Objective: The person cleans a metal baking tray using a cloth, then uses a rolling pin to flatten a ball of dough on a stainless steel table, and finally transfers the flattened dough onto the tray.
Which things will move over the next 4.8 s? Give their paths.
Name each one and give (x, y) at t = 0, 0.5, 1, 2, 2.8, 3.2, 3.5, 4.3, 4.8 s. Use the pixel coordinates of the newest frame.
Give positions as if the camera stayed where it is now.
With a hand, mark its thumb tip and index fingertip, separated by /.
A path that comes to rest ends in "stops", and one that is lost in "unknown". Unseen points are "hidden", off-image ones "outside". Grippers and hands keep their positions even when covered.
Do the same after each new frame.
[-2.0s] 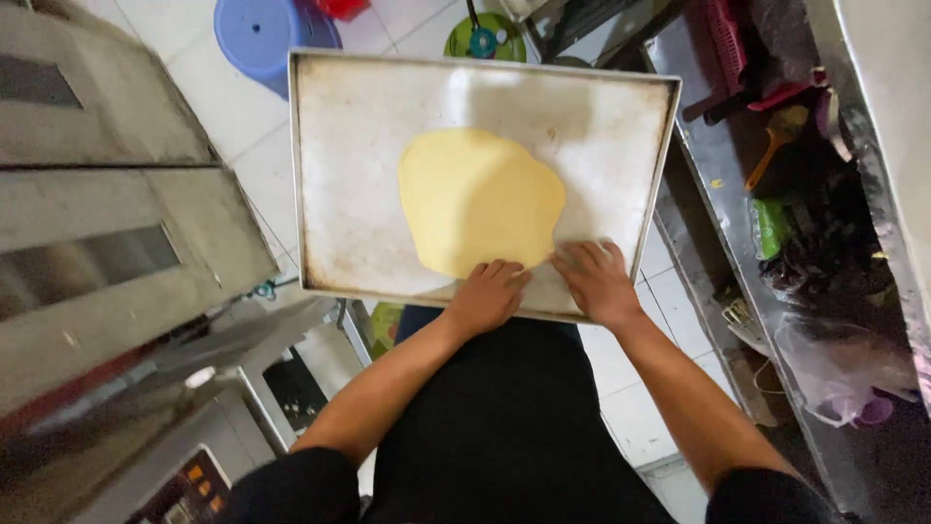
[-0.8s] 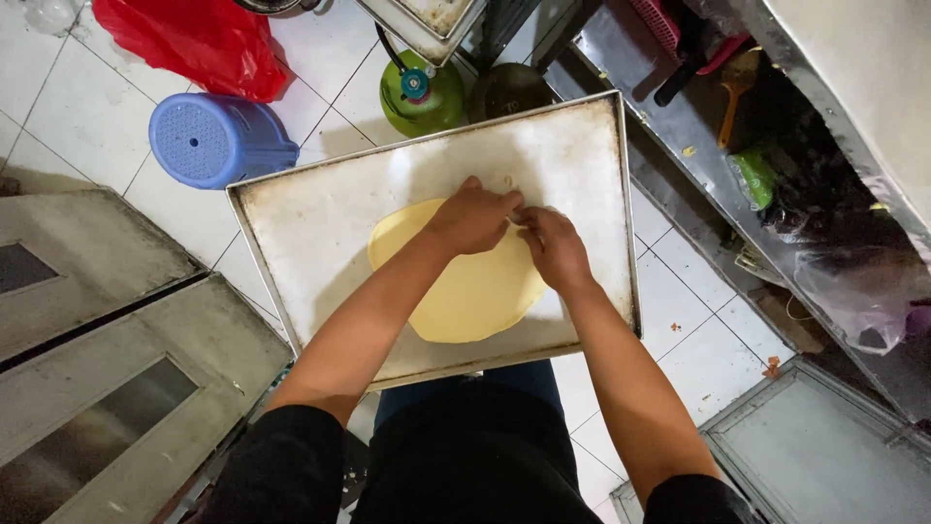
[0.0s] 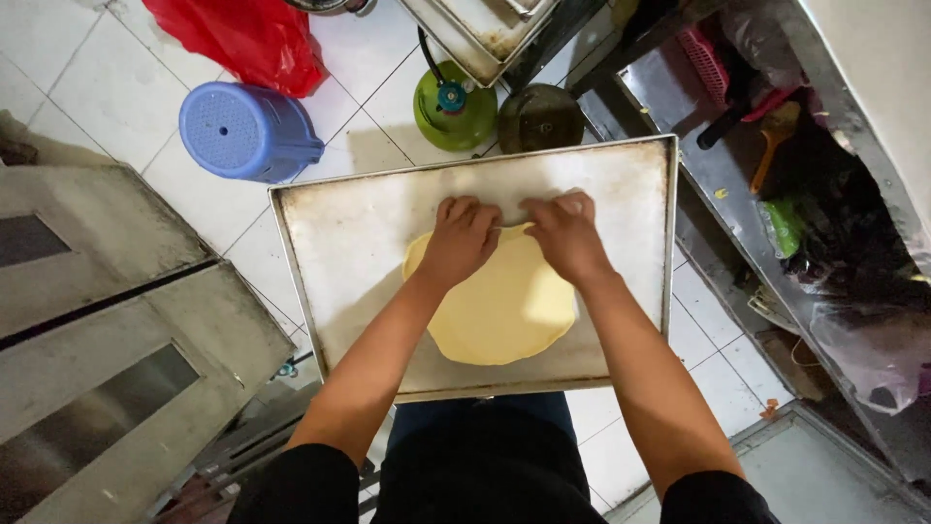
flattened round yellow dough: (492, 291) (487, 291) (486, 276) (477, 288) (462, 296) (446, 305) (453, 297) (473, 289) (479, 281)
left hand: (496, 229)/(496, 217) (494, 242)/(496, 233) (439, 196)/(441, 185) (406, 252)/(400, 247) (386, 294)/(378, 291) (410, 340)/(396, 335) (411, 333)/(406, 330) (405, 374)/(408, 369) (466, 379)/(467, 363)
right hand: (530, 228)/(528, 208) (520, 237)/(521, 234) (529, 184)/(529, 184) (427, 230)/(423, 222) (387, 263)/(379, 255) (396, 328)/(395, 324) (389, 322)/(392, 316) (443, 376)/(440, 362) (592, 353)/(587, 348)

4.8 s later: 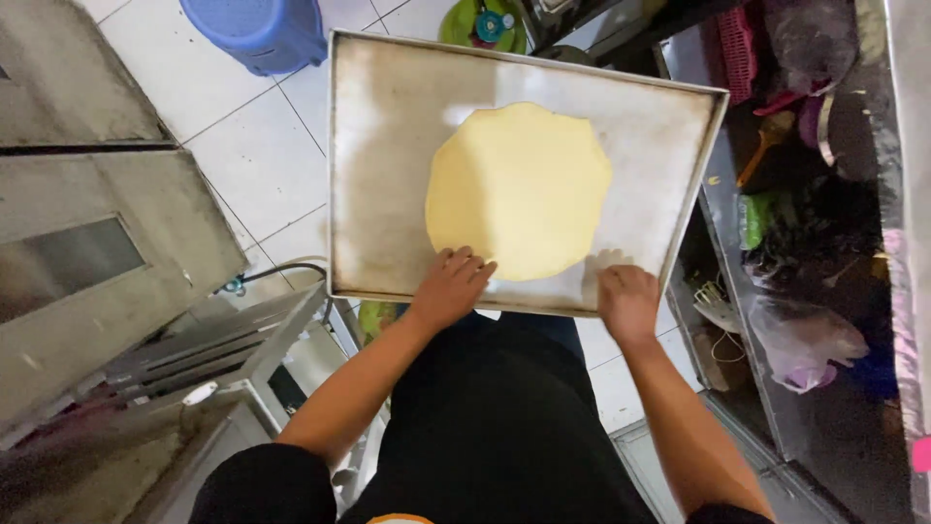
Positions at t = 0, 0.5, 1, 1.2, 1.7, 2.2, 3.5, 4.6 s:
left hand: (490, 282)/(496, 266) (575, 266)/(572, 259) (578, 276)/(579, 264) (604, 246)/(595, 237) (620, 274)/(615, 248) (597, 279)/(599, 264) (558, 120)/(563, 107) (602, 115)/(600, 113)
right hand: (605, 281)/(600, 276) (599, 256)/(593, 257) (622, 248)/(606, 240) (618, 216)/(604, 216) (645, 228)/(627, 219) (618, 257)/(611, 252) (572, 126)/(571, 114) (614, 136)/(616, 136)

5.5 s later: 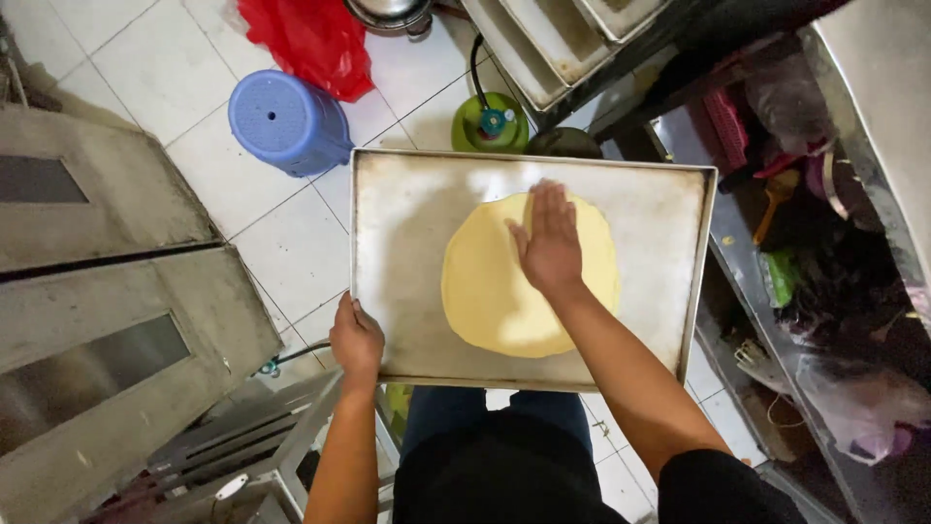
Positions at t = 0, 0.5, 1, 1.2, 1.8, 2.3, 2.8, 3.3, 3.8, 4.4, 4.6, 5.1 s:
flattened round yellow dough: (529, 274) (522, 276) (515, 277) (514, 279) (512, 281) (514, 279) (515, 279) (517, 279) (526, 275) (533, 273) (536, 272) (541, 277)
left hand: (354, 306)/(354, 293) (358, 313)/(351, 300) (357, 325)/(350, 306) (357, 324)/(353, 308) (361, 327)/(357, 310) (360, 327)/(354, 311) (359, 325)/(352, 309) (359, 327)/(351, 310) (359, 325)/(350, 310) (425, 332)/(406, 291) (488, 393)/(501, 348) (514, 409)/(540, 367)
right hand: (510, 226)/(539, 189) (469, 243)/(489, 204) (446, 254)/(456, 211) (433, 268)/(443, 223) (417, 330)/(428, 286) (433, 359)/(442, 312) (421, 326)/(429, 279) (426, 266)/(456, 223) (474, 228)/(512, 193) (605, 283)/(645, 251) (667, 341)/(708, 322) (684, 361)/(675, 369)

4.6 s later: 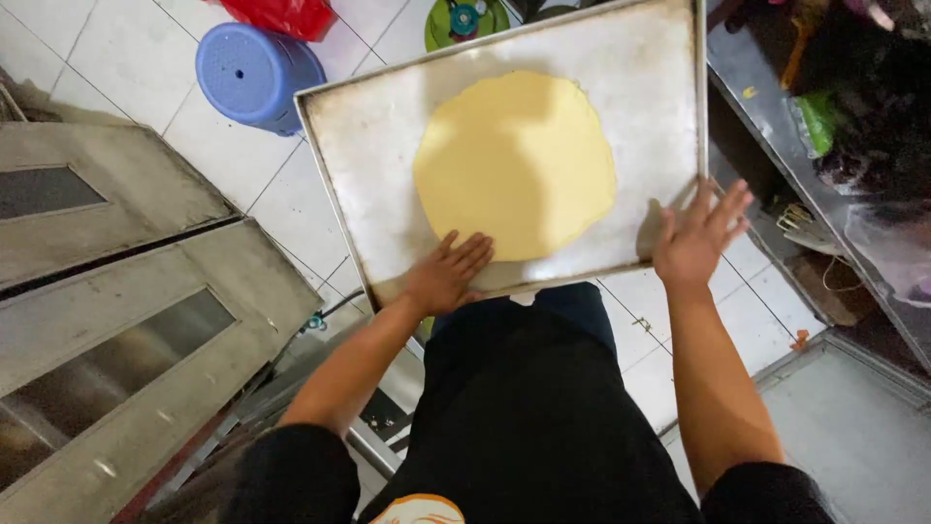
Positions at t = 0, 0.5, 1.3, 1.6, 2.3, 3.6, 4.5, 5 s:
left hand: (486, 297)/(493, 252) (516, 308)/(536, 263) (565, 306)/(580, 257) (588, 291)/(595, 238) (621, 286)/(622, 235) (644, 139)/(594, 103) (537, 109)/(500, 73) (475, 246)/(461, 200)
right hand: (664, 208)/(709, 179) (696, 231)/(690, 243) (696, 249)/(689, 251) (692, 255)/(687, 254) (694, 259)/(688, 257) (689, 272)/(692, 275) (678, 279)/(679, 280) (615, 258)/(634, 221)

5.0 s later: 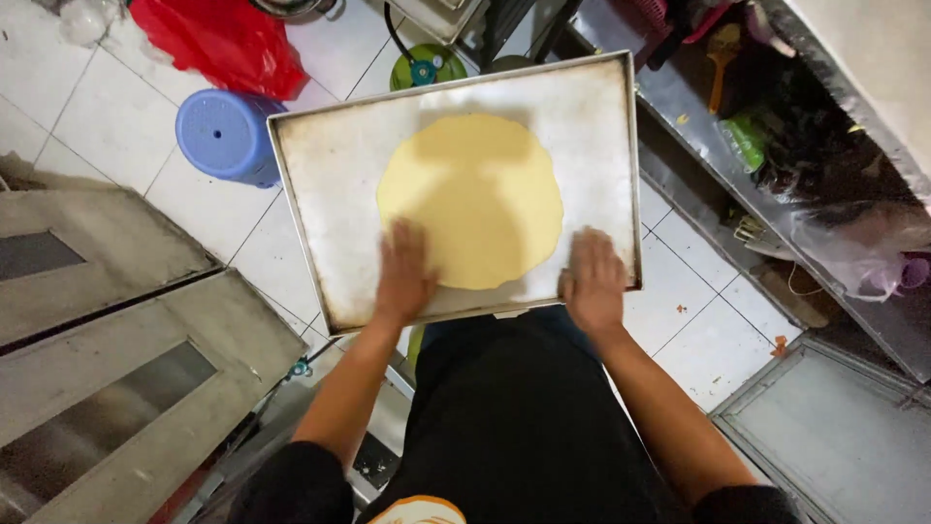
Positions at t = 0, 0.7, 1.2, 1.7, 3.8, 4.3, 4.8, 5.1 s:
long knife with black handle: hidden hidden hidden hidden outside (821, 388) (576, 318) (531, 242)
left hand: (439, 272)/(421, 230) (490, 311)/(497, 283) (499, 309)/(504, 280) (594, 329)/(596, 319) unknown
right hand: (567, 272)/(579, 237) (514, 292)/(513, 270) (541, 299)/(542, 275) (702, 360)/(707, 347) outside (800, 435)/(804, 414) (626, 358)/(621, 334) (580, 280)/(580, 257)

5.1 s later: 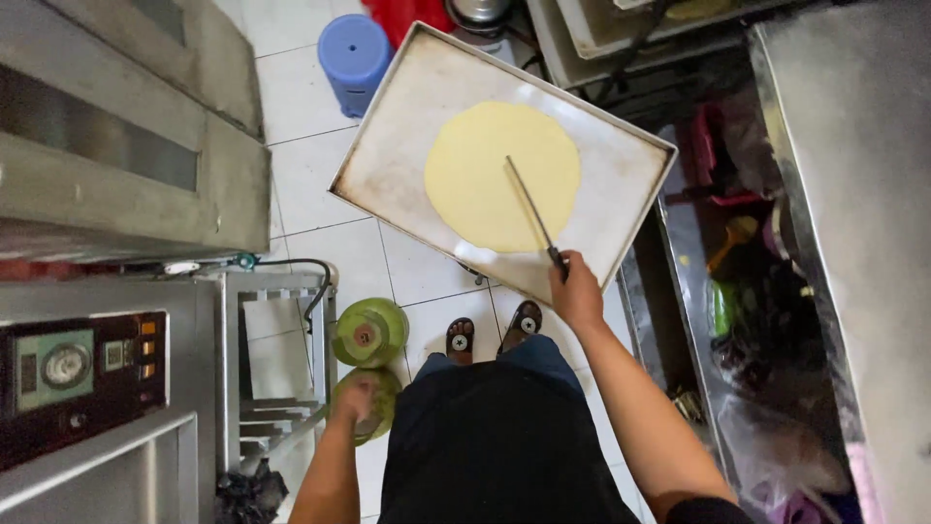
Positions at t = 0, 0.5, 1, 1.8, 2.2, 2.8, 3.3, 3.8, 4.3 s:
long knife with black handle: (537, 218) (533, 153) (488, 203) (590, 229) (544, 174) (519, 228) (568, 206) (515, 205) (555, 200)
left hand: (376, 378)/(371, 382) (431, 428)/(425, 426) (397, 377)/(392, 378) (403, 342)/(397, 341) (396, 348)/(386, 341) (393, 353)/(392, 353) (398, 345)/(390, 342) (392, 345)/(388, 344) (402, 338)/(397, 338)
right hand: (553, 270)/(563, 258) (551, 200)/(553, 178) (520, 244)/(517, 225) (608, 284)/(612, 263) (562, 218)/(566, 201) (551, 275)/(548, 255) (589, 251)/(590, 234) (544, 249)/(542, 232) (577, 247)/(577, 231)

